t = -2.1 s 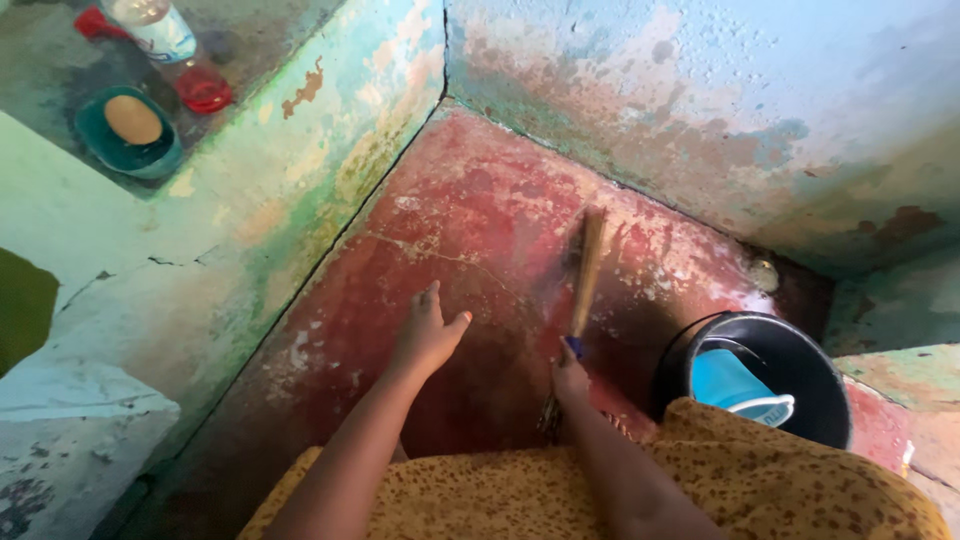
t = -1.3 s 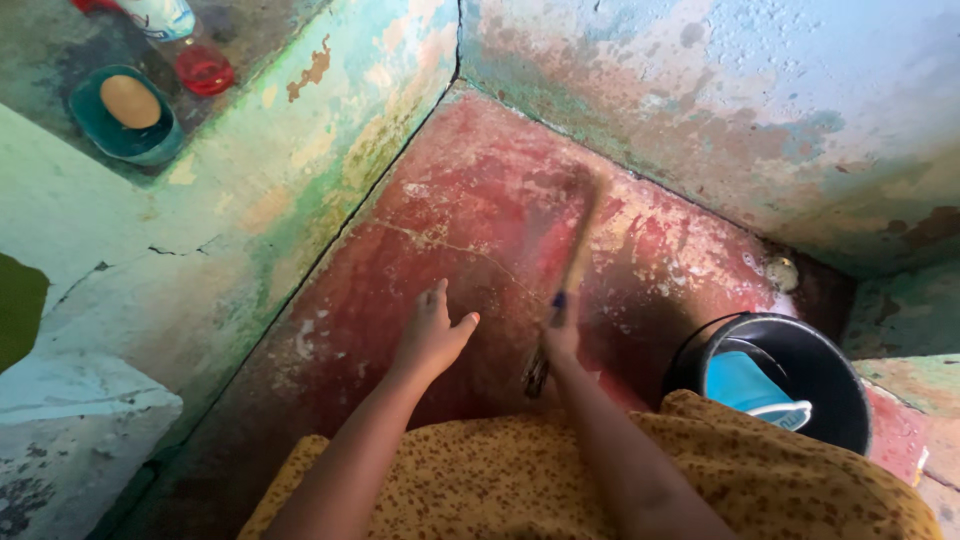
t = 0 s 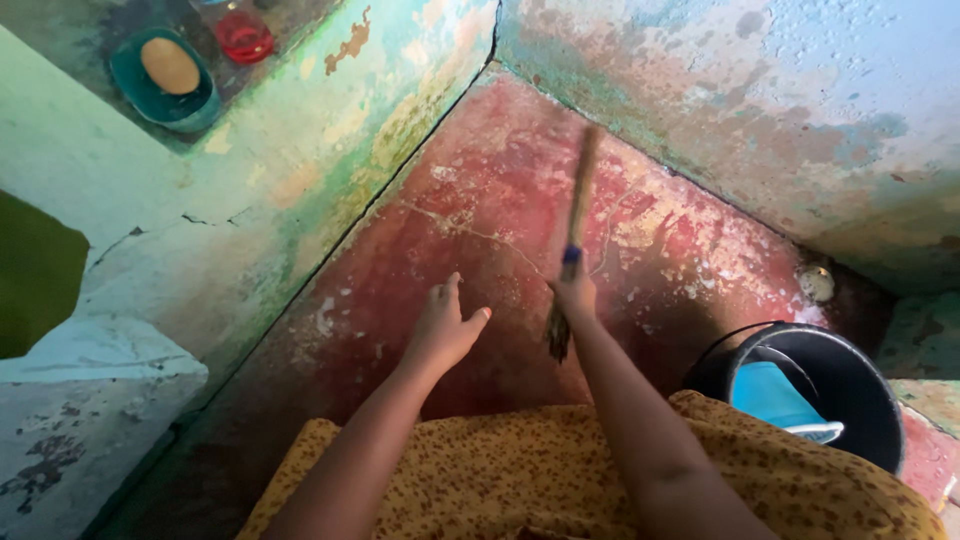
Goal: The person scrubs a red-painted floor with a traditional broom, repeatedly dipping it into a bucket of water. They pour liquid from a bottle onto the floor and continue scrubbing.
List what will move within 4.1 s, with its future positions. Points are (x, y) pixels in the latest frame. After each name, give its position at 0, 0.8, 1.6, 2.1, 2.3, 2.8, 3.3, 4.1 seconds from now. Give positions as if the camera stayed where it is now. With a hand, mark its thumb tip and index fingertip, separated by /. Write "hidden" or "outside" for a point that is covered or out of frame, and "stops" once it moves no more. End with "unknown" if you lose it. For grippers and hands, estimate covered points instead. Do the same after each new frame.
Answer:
stick broom with blue binding: (574, 243) (564, 273) (570, 265) (618, 245) (621, 245) (610, 268) (618, 291) (557, 274)
right hand: (546, 279)/(579, 253) (578, 296)/(586, 304) (565, 307)/(577, 297) (613, 304)/(638, 260) (618, 299)/(634, 259) (604, 317)/(628, 272) (604, 352)/(646, 315) (555, 307)/(561, 312)

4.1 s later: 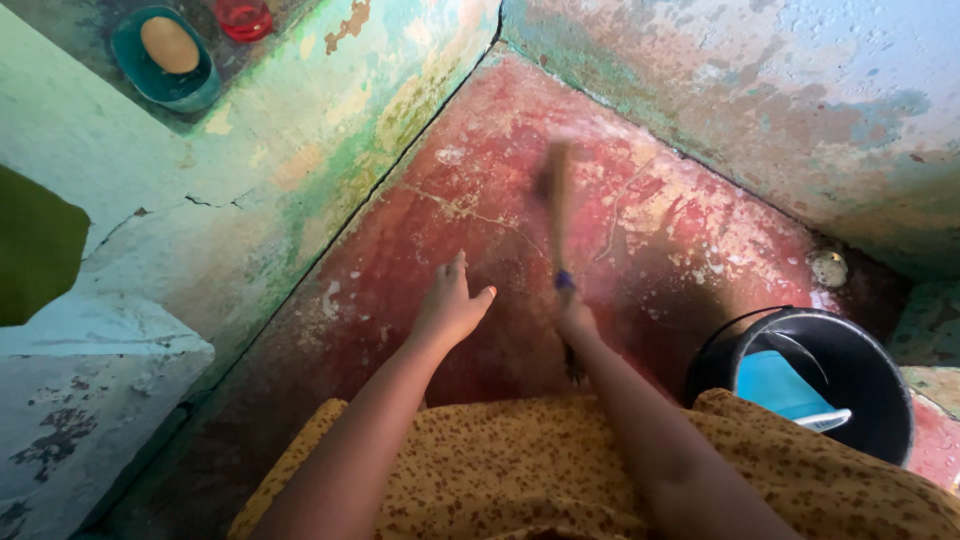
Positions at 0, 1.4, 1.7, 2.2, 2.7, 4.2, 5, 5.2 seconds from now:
stick broom with blue binding: (561, 261) (571, 261) (564, 255) (509, 191) (513, 179) (532, 203) (522, 199) (509, 178)
left hand: (491, 291)/(455, 251) (489, 295)/(452, 256) (488, 297)/(451, 257) (521, 250)/(495, 222) (511, 250)/(493, 235) (498, 257)/(492, 251) (494, 253)/(493, 248) (496, 242)/(488, 234)
right hand: (559, 294)/(566, 299) (554, 320)/(577, 298) (551, 310)/(553, 306) (497, 332)/(497, 295) (503, 322)/(497, 288) (527, 230)/(523, 230) (505, 254)/(505, 243) (483, 298)/(484, 285)

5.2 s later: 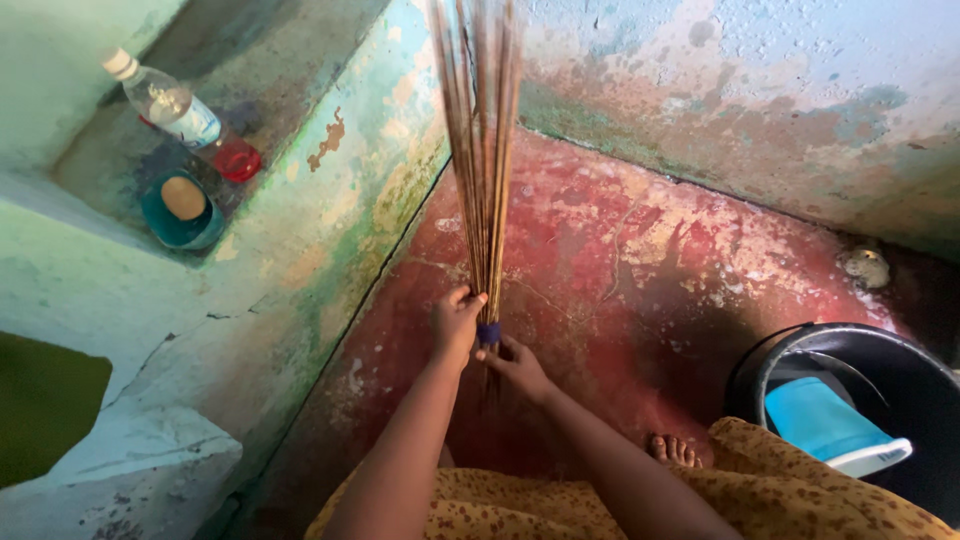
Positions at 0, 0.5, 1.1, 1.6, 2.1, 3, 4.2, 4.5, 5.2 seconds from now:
stick broom with blue binding: (486, 233) (605, 356) (451, 309) (490, 320) (460, 291) (467, 292) (550, 292) (555, 281) (588, 286)
left hand: (484, 296)/(477, 289) (487, 314)/(471, 290) (441, 339)/(422, 313) (442, 329)/(422, 303) (444, 322)/(427, 298) (453, 315)/(434, 290) (454, 323)/(435, 297) (453, 326)/(434, 299) (450, 332)/(432, 306)
right hand: (479, 353)/(482, 338) (555, 377)/(548, 394) (430, 347)/(425, 346) (471, 359)/(490, 366) (455, 318)/(450, 327) (460, 330)/(468, 328) (556, 343)/(574, 331) (566, 347)/(585, 318) (554, 344)/(581, 330)

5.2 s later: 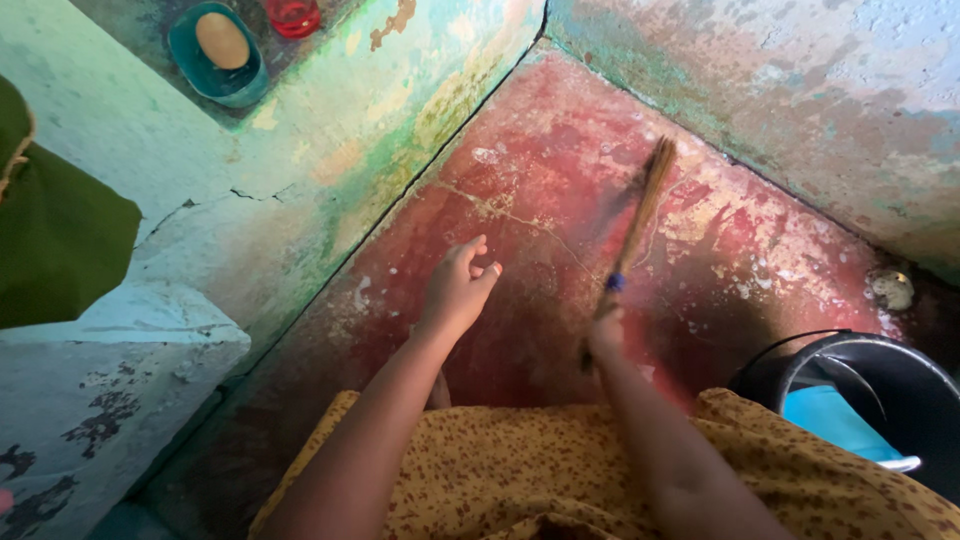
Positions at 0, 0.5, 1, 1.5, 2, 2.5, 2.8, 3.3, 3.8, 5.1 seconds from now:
stick broom with blue binding: (626, 258) (603, 257) (559, 204) (695, 308) (595, 217) (595, 208) (576, 185) (518, 190) (493, 231) (480, 262)
left hand: (498, 267)/(481, 237) (491, 271)/(475, 241) (475, 273)/(461, 242) (480, 278)/(468, 246) (478, 280)/(466, 246) (483, 280)/(472, 243) (483, 280)/(473, 243) (488, 279)/(476, 243) (478, 285)/(465, 248) (472, 280)/(458, 243)
right hand: (577, 309)/(605, 301) (569, 310)/(612, 294) (551, 265)/(578, 238) (626, 319)/(684, 334) (544, 254)/(590, 248) (540, 243)/(586, 239) (528, 225)/(574, 213) (510, 250)/(533, 231) (479, 294)/(497, 272) (496, 331)/(507, 288)

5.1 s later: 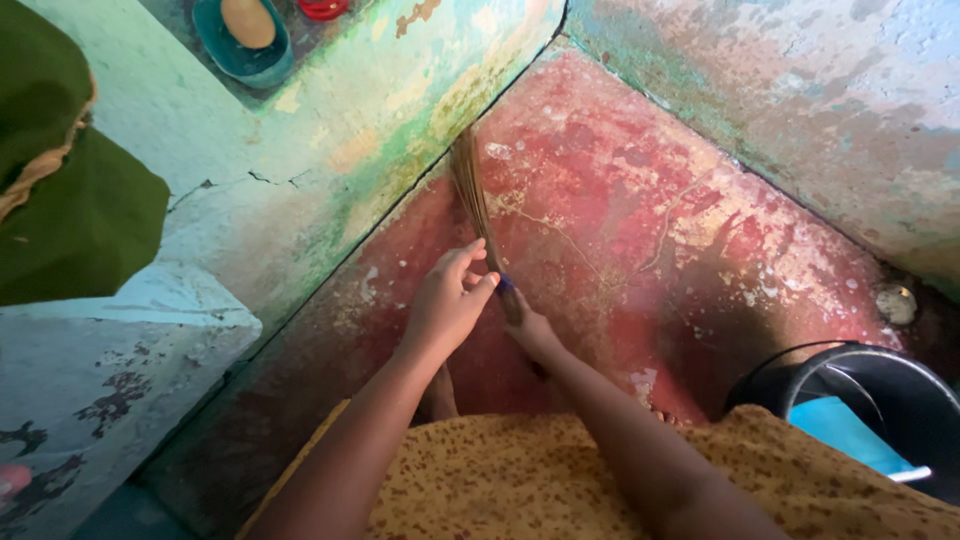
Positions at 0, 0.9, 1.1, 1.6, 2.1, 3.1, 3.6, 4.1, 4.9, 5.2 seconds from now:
stick broom with blue binding: (492, 258) (550, 263) (609, 242) (623, 250) (637, 244) (650, 252) (645, 285) (610, 278) (650, 290) (664, 289)
left hand: (494, 278)/(480, 239) (503, 278)/(488, 240) (506, 279)/(490, 243) (523, 289)/(512, 252) (522, 289)/(510, 252) (517, 293)/(506, 258) (526, 292)/(513, 257) (521, 242)/(506, 205) (519, 259)/(505, 223) (522, 268)/(510, 233)
right hand: (506, 328)/(518, 286) (585, 318)/(582, 295) (603, 309)/(610, 308) (609, 311)/(612, 320) (601, 292)/(629, 276) (616, 308)/(626, 310) (630, 351)/(661, 311) (603, 342)/(619, 327) (611, 336)/(651, 314) (629, 337)/(674, 316)

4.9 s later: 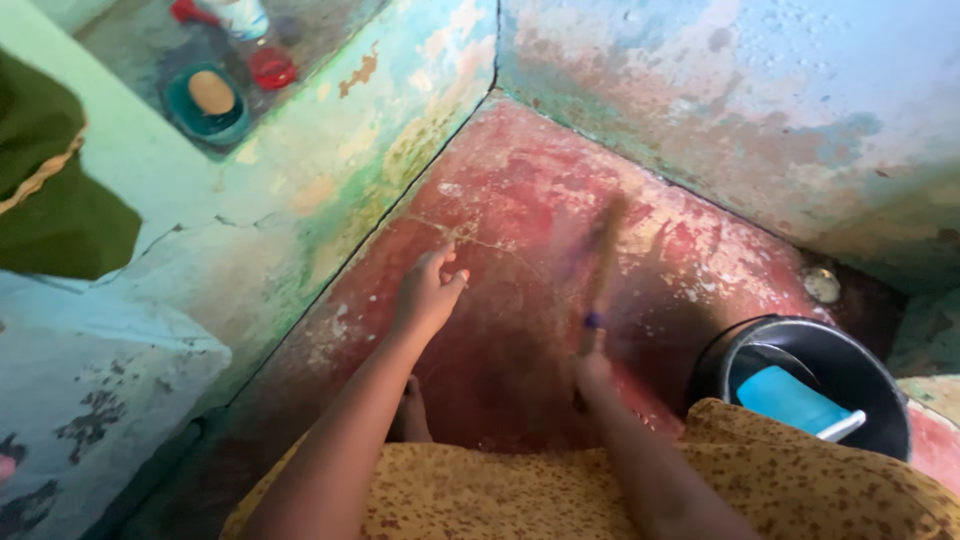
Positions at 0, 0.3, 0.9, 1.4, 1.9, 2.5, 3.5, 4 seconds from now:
stick broom with blue binding: (597, 300) (610, 299) (702, 251) (782, 276) (786, 305) (805, 307) (806, 309) (837, 365)
black plastic bucket: (807, 396) (807, 396) (807, 396) (825, 427) (792, 424) (674, 357) (576, 299) (576, 299)
left hand: (465, 274)/(450, 245) (470, 283)/(457, 254) (564, 306)/(558, 280) (729, 378)/(720, 351) (723, 399)/(710, 383) (599, 330)/(589, 324) (594, 314)/(583, 290) (641, 327)/(635, 304)
right hand: (569, 347)/(602, 322) (586, 346)/(623, 322) (703, 251)/(697, 267) (785, 294)/(772, 302) (792, 336)/(784, 322) (808, 339)/(798, 320) (792, 318)/(784, 327) (805, 380)/(815, 383)

